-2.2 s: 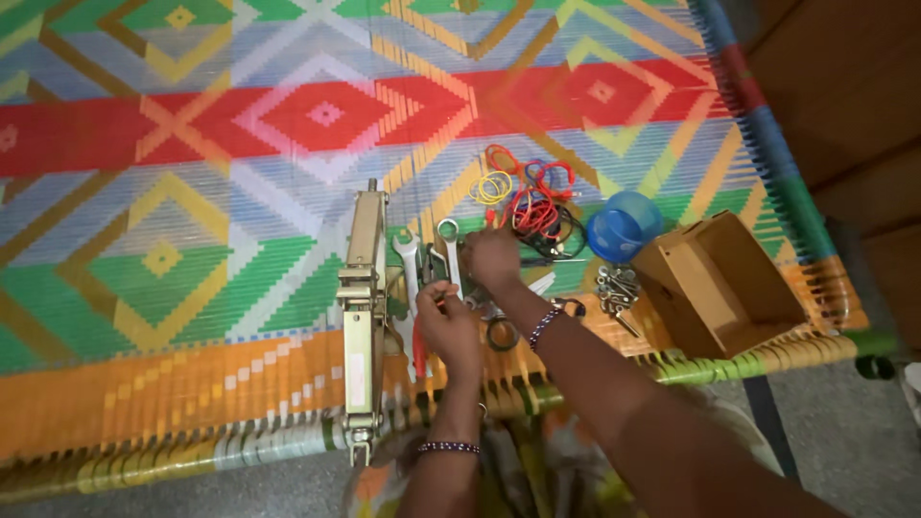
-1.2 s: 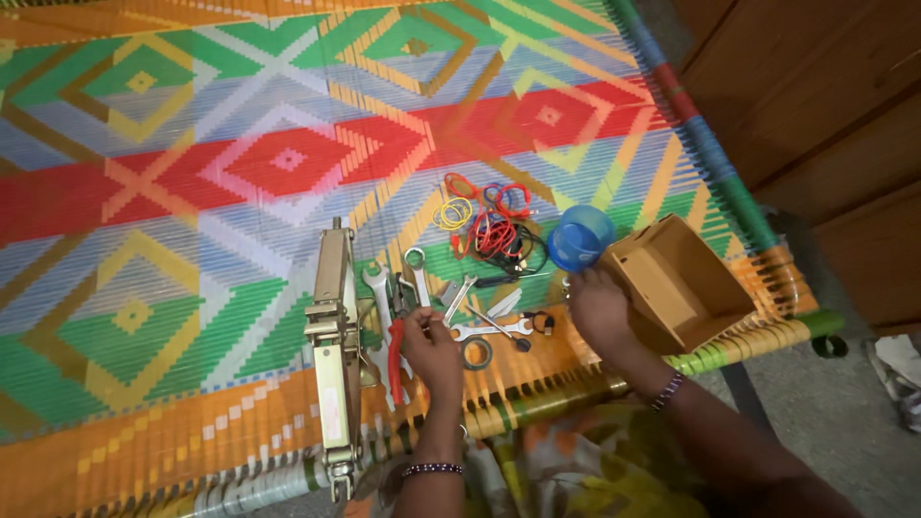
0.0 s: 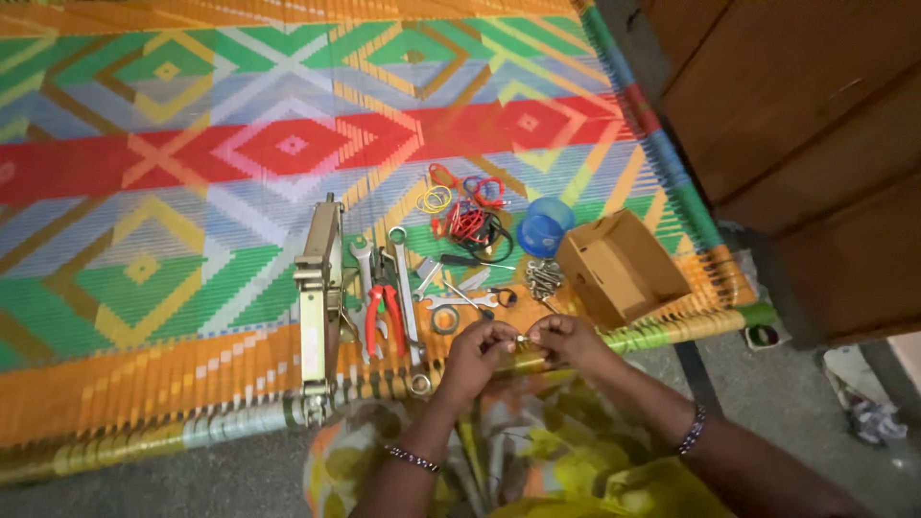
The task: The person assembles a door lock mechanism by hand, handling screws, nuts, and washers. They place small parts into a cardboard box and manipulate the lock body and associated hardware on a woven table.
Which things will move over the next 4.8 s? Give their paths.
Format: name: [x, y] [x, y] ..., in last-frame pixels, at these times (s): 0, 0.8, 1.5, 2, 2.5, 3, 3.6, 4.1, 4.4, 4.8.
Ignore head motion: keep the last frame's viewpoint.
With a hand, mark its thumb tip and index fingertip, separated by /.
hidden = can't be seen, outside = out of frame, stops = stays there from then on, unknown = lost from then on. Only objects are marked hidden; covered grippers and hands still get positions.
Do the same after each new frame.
steel bolt: [524, 338] [513, 393] [521, 390] [520, 390] [530, 389] [529, 384] [526, 382] [527, 393] [525, 392] [509, 380]
small steel nut: [518, 338] [510, 393] [519, 391] [518, 390] [529, 390] [528, 385] [525, 382] [524, 388] [523, 393] [509, 380]
left hand: [512, 345]/[513, 332] [505, 409]/[509, 395] [510, 395]/[508, 382] [512, 391]/[510, 388] [515, 384]/[515, 376] [510, 382]/[506, 376] [509, 377]/[504, 377] [510, 382]/[506, 386] [508, 384]/[503, 393] [512, 385]/[507, 371]
right hand: [535, 334]/[533, 338] [524, 384]/[527, 383] [520, 388]/[517, 377] [524, 388]/[518, 379] [545, 387]/[532, 387] [543, 367]/[528, 378] [551, 361]/[534, 369] [545, 360]/[532, 370] [522, 395]/[518, 385] [518, 372]/[516, 371]

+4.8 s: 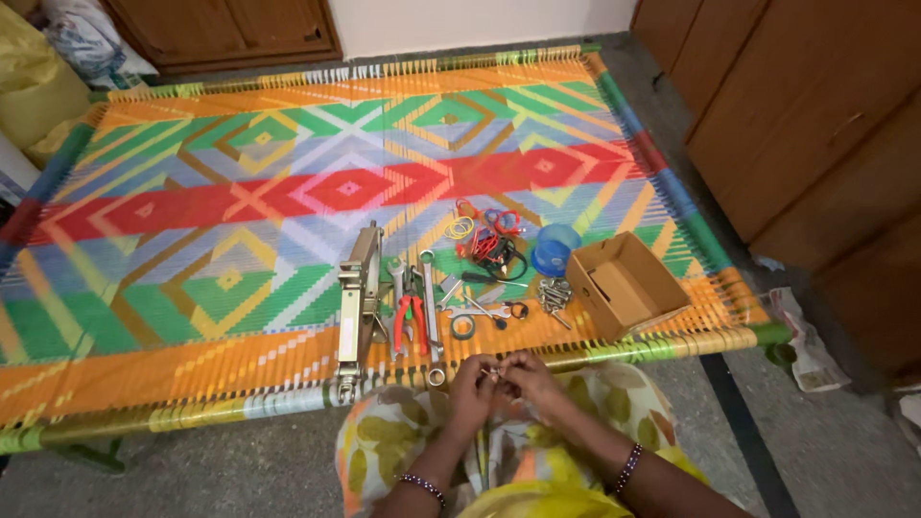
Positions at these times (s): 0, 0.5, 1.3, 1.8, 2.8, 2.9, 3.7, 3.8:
steel bolt: [494, 373] [491, 353] stops
small steel nut: [494, 373] [492, 352] stops
left hand: [494, 374]/[490, 361] [486, 354]/[484, 354] stops
right hand: [504, 368]/[503, 368] [507, 343]/[506, 341] [496, 345]/[494, 356] [496, 344]/[497, 355] [493, 349]/[493, 348] [490, 345]/[491, 345] [493, 352]/[492, 350] [491, 353]/[489, 348]

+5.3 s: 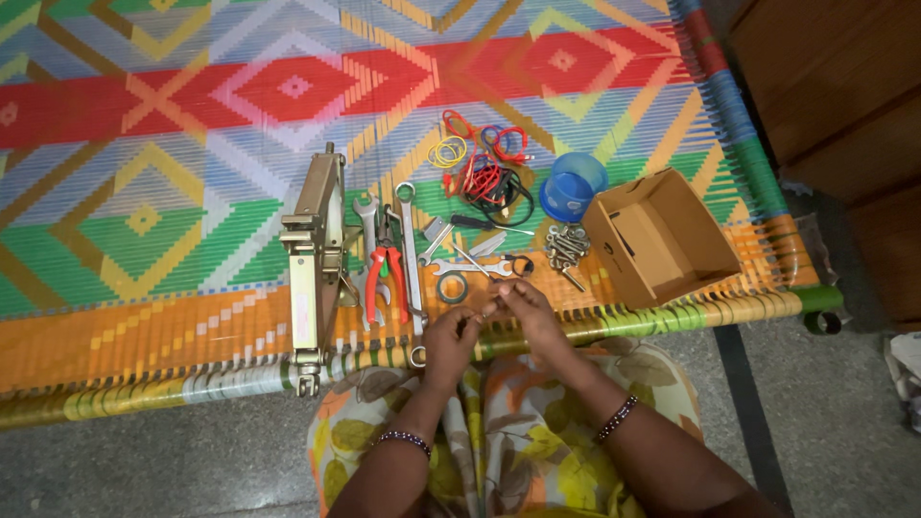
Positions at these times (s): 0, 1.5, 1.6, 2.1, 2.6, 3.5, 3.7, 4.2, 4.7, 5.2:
right hand: [507, 290]/[495, 291] [495, 297]/[494, 313] [489, 305]/[491, 315] [495, 321]/[488, 308] [490, 309]/[489, 310] [495, 306]/[487, 298] [489, 306]/[487, 310] [493, 320]/[483, 311] [489, 327]/[478, 309] [487, 324]/[484, 315]

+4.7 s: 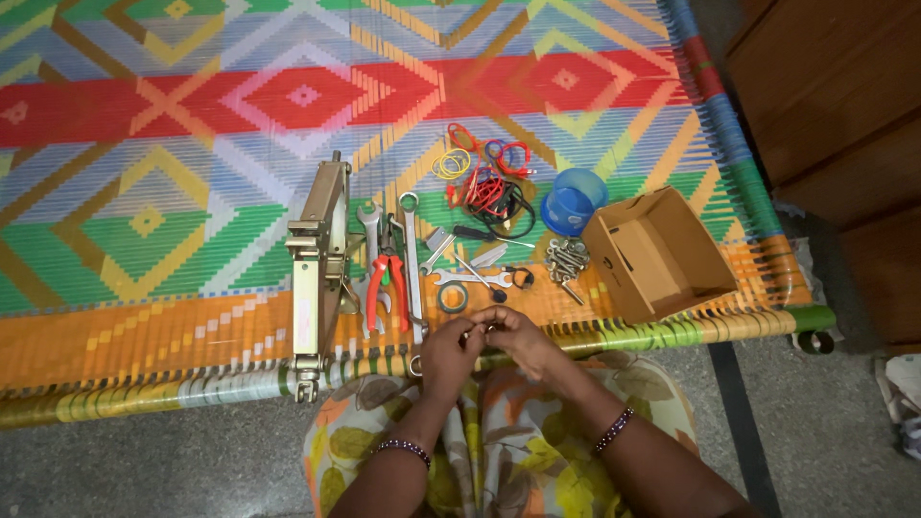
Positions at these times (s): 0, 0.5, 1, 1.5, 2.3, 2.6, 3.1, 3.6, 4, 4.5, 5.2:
small open-ended spanner: [473, 278] [473, 278] [473, 278] [473, 278] [473, 278] [473, 278] [473, 278] [471, 287] [477, 302] [544, 249] [600, 266]
thin metal rod tool with black end: [476, 275] [476, 275] [476, 275] [476, 275] [476, 275] [476, 275] [476, 275] [470, 282] [469, 279] [540, 252] [600, 266]
steel bolt: [484, 329] [485, 329] [485, 325] [567, 263] hidden hidden hidden hidden hidden hidden hidden
small steel nut: [486, 328] [486, 329] [484, 325] [565, 263] hidden hidden hidden hidden hidden hidden hidden
left hand: [480, 328]/[475, 330] [478, 330]/[468, 336] [487, 338]/[484, 310] [462, 330]/[456, 304] [468, 337]/[464, 319] [466, 334]/[465, 320] [464, 335]/[462, 323] [469, 338]/[464, 321] [466, 338]/[461, 322] [458, 340]/[455, 318] [463, 332]/[459, 316]
right hand: [486, 337]/[476, 320] [484, 335]/[482, 325] [490, 314]/[487, 319] [572, 269]/[574, 261] [622, 264]/[622, 242] [597, 277]/[589, 260] [500, 302]/[487, 278] [490, 296]/[489, 286] [491, 304]/[493, 299] [543, 275]/[549, 272] [606, 284]/[600, 284]

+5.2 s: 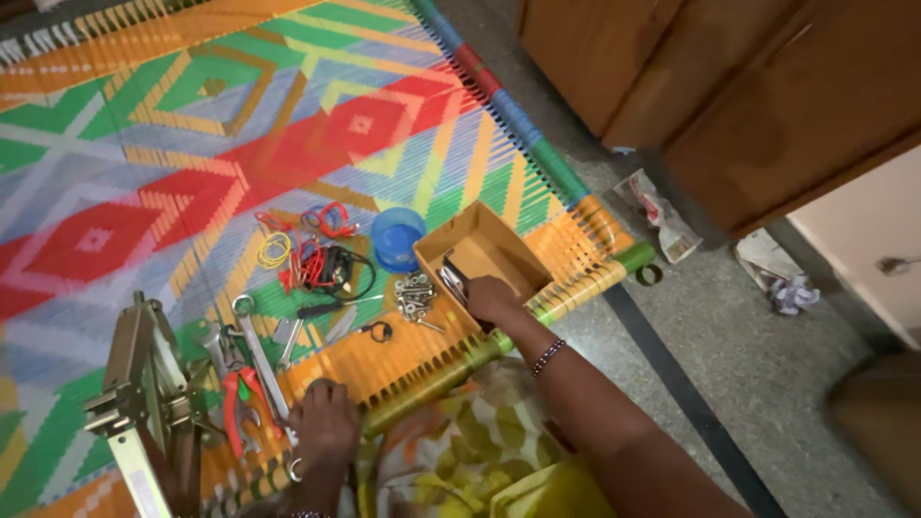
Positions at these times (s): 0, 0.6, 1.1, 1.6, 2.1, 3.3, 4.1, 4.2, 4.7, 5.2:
short steel socket: [283, 331] [283, 331] [283, 331] [283, 331] [283, 331] [283, 331] [287, 343] [287, 344] [290, 351] [472, 259]
left hand: [350, 404]/[341, 389] [354, 405]/[341, 390] [353, 403]/[343, 390] [355, 404]/[345, 391] [353, 404]/[346, 391] [361, 403]/[351, 387] [362, 403]/[356, 373] [365, 406]/[355, 379] [364, 406]/[347, 382] [360, 404]/[348, 381]
right hand: [470, 299]/[467, 300] [461, 285]/[467, 285] [475, 285]/[490, 283] [469, 298]/[467, 298] [467, 270]/[469, 269] [444, 246]/[437, 241] [321, 354]/[301, 338] [329, 370]/[302, 345] [302, 348]/[292, 341] [469, 260]/[477, 252]

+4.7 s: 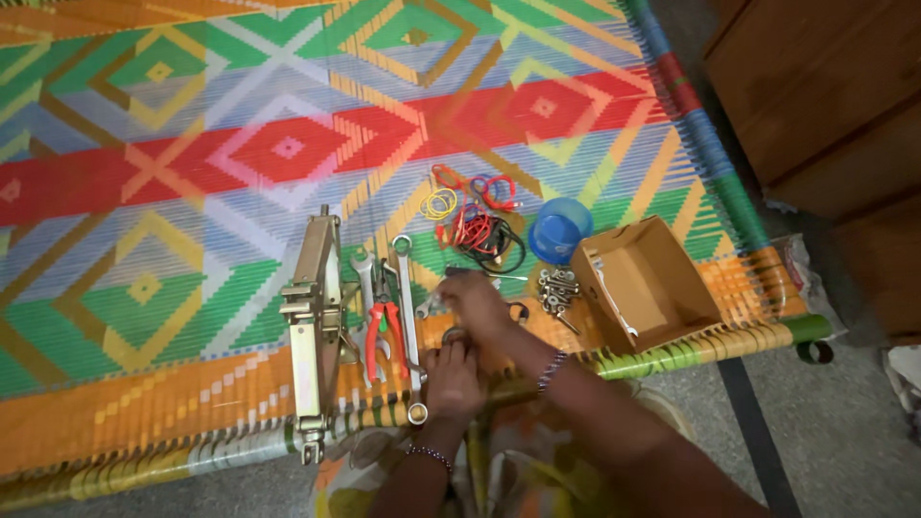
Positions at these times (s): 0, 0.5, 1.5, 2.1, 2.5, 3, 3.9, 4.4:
short steel socket: [436, 301] [623, 268] [613, 253] stops
flat grey metal blade: [490, 290] [490, 290] [490, 290] [484, 290] [654, 266] [621, 281] hidden hidden
right hand: [444, 301]/[438, 292] [618, 267]/[628, 262] [549, 272]/[538, 266] [478, 317]/[475, 308] [638, 267]/[642, 259] [620, 300]/[615, 300] [619, 316]/[608, 313] [618, 299]/[618, 296]

